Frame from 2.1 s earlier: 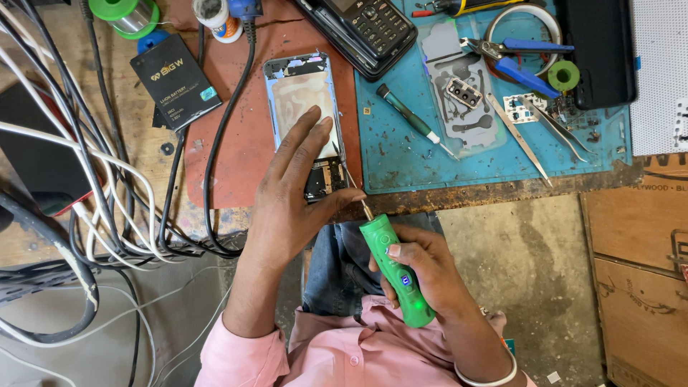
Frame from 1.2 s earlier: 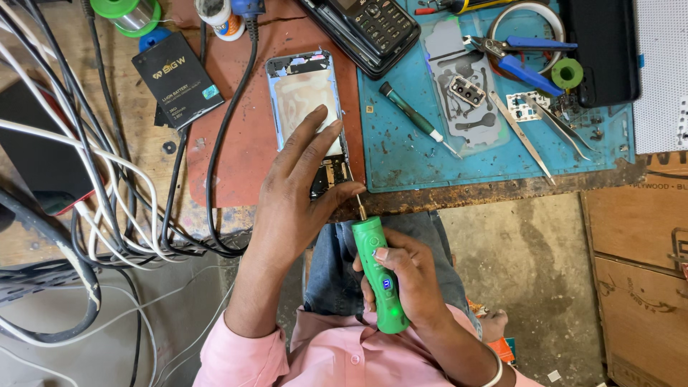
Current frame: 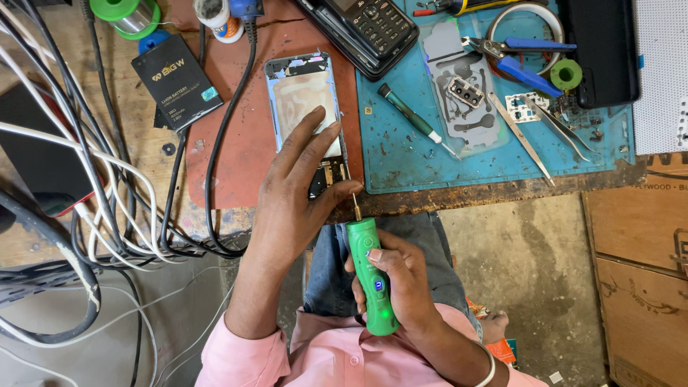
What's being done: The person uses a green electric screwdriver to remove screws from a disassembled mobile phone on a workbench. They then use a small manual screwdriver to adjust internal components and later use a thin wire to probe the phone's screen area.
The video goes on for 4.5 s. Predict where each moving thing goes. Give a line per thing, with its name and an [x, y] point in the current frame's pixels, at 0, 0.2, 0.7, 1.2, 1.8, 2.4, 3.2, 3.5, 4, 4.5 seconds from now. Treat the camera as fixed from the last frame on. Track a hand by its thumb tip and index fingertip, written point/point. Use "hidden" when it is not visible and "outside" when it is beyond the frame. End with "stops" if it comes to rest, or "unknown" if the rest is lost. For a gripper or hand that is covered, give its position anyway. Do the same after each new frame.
green electric screwdriver: [371, 273] [372, 273] [371, 270] [370, 270] [369, 269] [369, 269] [377, 282] [377, 288] [382, 286] [434, 255]
left hand: [360, 188]/[336, 124] [360, 188]/[336, 123] [357, 184]/[334, 123] [356, 179]/[335, 123] [355, 174]/[336, 123] [355, 171]/[336, 119] [357, 180]/[340, 126] [358, 183]/[339, 124] [360, 181]/[342, 126] [364, 198]/[339, 132]
right hand: [375, 252]/[355, 254] [375, 250]/[355, 257] [378, 243]/[355, 250] [377, 242]/[355, 247] [376, 242]/[353, 245] [376, 242]/[354, 244] [383, 255]/[361, 259] [383, 262]/[360, 264] [387, 261]/[366, 265] [436, 232]/[412, 231]

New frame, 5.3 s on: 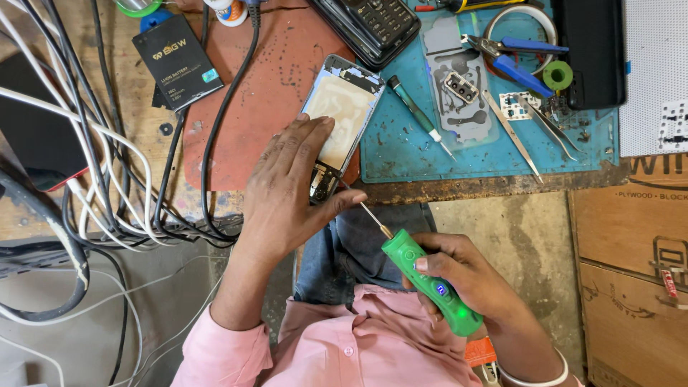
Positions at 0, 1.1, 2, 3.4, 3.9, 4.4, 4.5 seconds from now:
left hand: [363, 198]/[324, 120] [361, 199]/[331, 125] [356, 205]/[340, 165] [357, 203]/[336, 172] [359, 201]/[322, 133] [360, 193]/[312, 127] [362, 187]/[314, 126]

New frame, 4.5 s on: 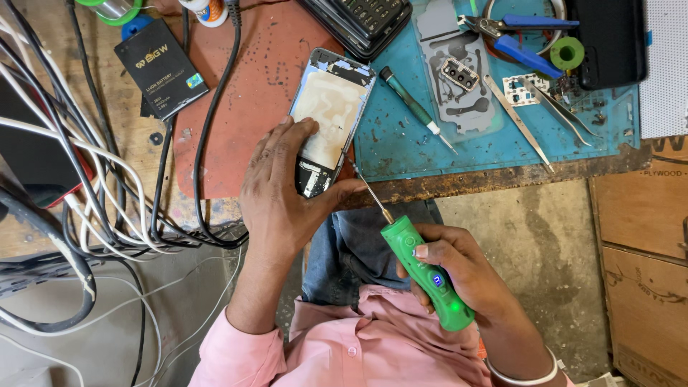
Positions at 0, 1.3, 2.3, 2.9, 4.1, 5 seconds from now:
green electric screwdriver: [426, 270] [528, 138] [609, 6] [626, 15] stops
disassembled blue smartphone: [327, 123] [313, 136] [317, 140] [318, 139] [314, 147] [314, 150]
small dark green manual screwdriver: [415, 106] [415, 106] [415, 106] [401, 109] [357, 113] [318, 115]
left hand: [361, 185]/[308, 125] [329, 178]/[268, 100] [322, 180]/[270, 107] [325, 184]/[270, 106] [309, 182]/[244, 119] [282, 176]/[246, 149]
right hand: [421, 248]/[396, 247] [501, 151]/[553, 99] [607, 43]/outside [402, 121]/[416, 104] [345, 132]/[389, 80] [352, 130]/[379, 101]

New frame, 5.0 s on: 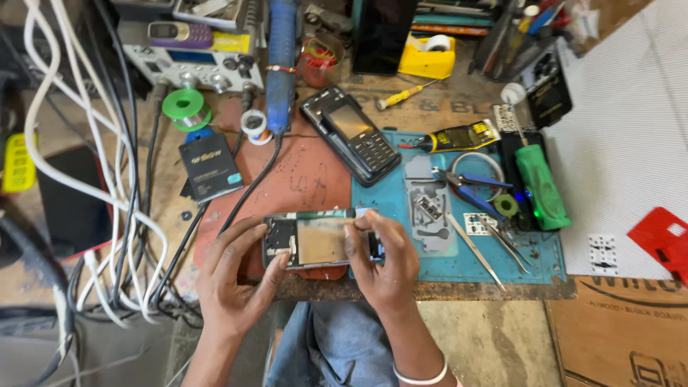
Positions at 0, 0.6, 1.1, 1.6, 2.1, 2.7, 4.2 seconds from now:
small dark green manual screwdriver: [327, 214] [313, 189] [313, 189] [313, 189] [314, 185] [348, 188] [308, 211]
left hand: [282, 258]/[258, 231] [284, 369]/[273, 366] [292, 352]/[274, 346] [279, 352]/[267, 346] [283, 256]/[261, 243] [307, 258]/[269, 223] [304, 262]/[275, 221]
right hand: [348, 228]/[374, 210] [324, 230]/[332, 203] [356, 242]/[345, 221] [330, 270]/[342, 260] [338, 179]/[331, 161] [340, 193]/[349, 181] [300, 227]/[313, 195]

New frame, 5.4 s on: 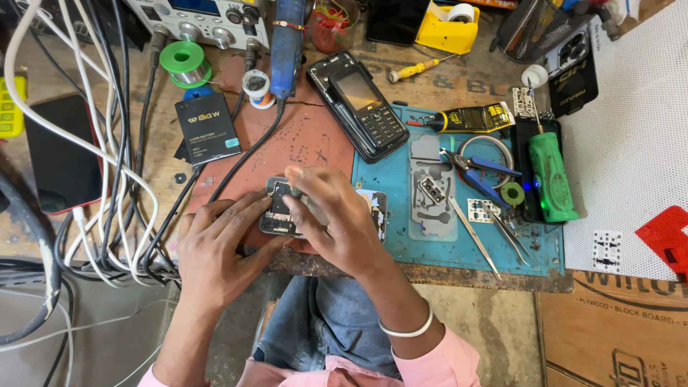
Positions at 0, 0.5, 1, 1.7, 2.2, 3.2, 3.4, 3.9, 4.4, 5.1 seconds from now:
disassembled blue smartphone: [324, 211] [327, 209] [325, 209] [325, 206] [329, 206] [322, 206] [324, 206] [323, 207] [339, 205] [334, 205]
small dark green manual screwdriver: [295, 189] [304, 183] [308, 176] [306, 186] [301, 185] [309, 175] [313, 178] [324, 171] [398, 173] [392, 244]
left hand: [283, 241]/[265, 198] [291, 239]/[269, 198] [293, 238]/[271, 197] [291, 229]/[277, 194] [300, 202]/[298, 190] [313, 231]/[293, 175] [312, 229]/[294, 177] [314, 228]/[298, 180] [321, 207]/[315, 196] [321, 207]/[315, 173]
right hand: [288, 203]/[294, 169] [297, 197]/[313, 157] [306, 190]/[319, 151] [309, 195]/[321, 157] [288, 200]/[303, 159] [309, 189]/[327, 152] [304, 194]/[328, 151] [321, 184]/[353, 142] [384, 178]/[466, 161] [390, 253]/[461, 213]

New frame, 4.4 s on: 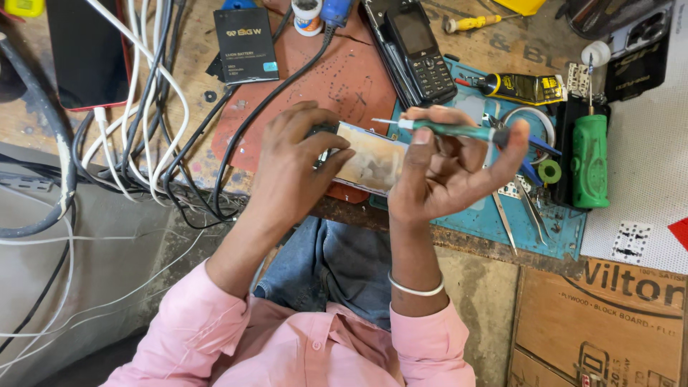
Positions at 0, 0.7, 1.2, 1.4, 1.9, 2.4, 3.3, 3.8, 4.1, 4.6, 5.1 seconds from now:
disassembled blue smartphone: [367, 158] [362, 156] [355, 152] [353, 151] [356, 157] stops
small dark green manual screwdriver: [446, 129] [424, 201] [353, 130] [359, 126] [353, 124] [364, 135] [355, 72] [336, 71] [336, 63] [341, 61] [340, 54]
left hand: [348, 157]/[342, 144] [348, 156]/[348, 120] [321, 172]/[328, 131] [324, 180]/[329, 135] [330, 182]/[303, 78] [331, 183]/[303, 78] [336, 180]/[291, 69] [337, 179]/[293, 70] [334, 179]/[287, 67] stops
right hand: [424, 135]/[517, 129] [419, 211]/[497, 183] [355, 134]/[394, 78] [364, 130]/[397, 76] [338, 143]/[392, 104] [348, 150]/[403, 116] [344, 84]/[391, 45] [332, 87]/[357, 40] [329, 76]/[356, 29] [331, 79]/[362, 32] [330, 67]/[355, 24]

